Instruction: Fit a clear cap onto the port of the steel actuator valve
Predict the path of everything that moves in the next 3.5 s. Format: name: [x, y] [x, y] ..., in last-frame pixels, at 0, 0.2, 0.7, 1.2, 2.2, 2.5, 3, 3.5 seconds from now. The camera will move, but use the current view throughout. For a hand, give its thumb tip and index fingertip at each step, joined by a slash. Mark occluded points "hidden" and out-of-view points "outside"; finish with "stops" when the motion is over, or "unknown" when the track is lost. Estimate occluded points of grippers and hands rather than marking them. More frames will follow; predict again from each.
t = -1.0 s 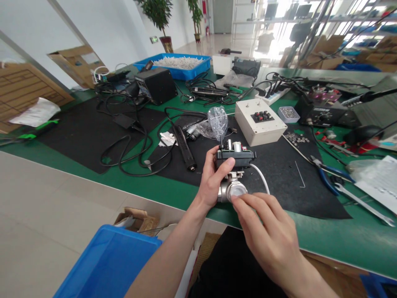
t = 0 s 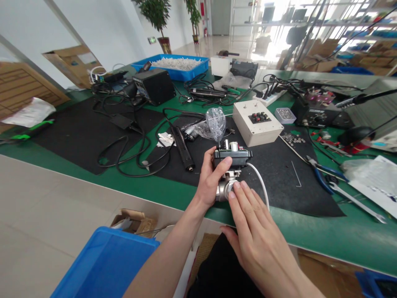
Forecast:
steel valve with black actuator and white cable: [231, 166] [232, 166] [231, 164] [236, 172] [236, 188] [235, 189] [238, 188] [238, 184]
clear round plastic cap: [233, 190] [232, 190] [232, 190] [242, 201] hidden hidden hidden hidden
left hand: [229, 158]/[223, 148] [229, 158]/[222, 148] [230, 158]/[222, 149] [241, 170]/[224, 149] [214, 182]/[228, 180] [217, 181]/[228, 177] [223, 181]/[230, 176] [224, 182]/[228, 174]
right hand: [229, 222]/[227, 196] [226, 223]/[228, 195] [229, 219]/[226, 194] [243, 202]/[242, 182] [219, 211]/[226, 189] [218, 211]/[226, 186] [218, 209]/[226, 191] [225, 214]/[231, 186]

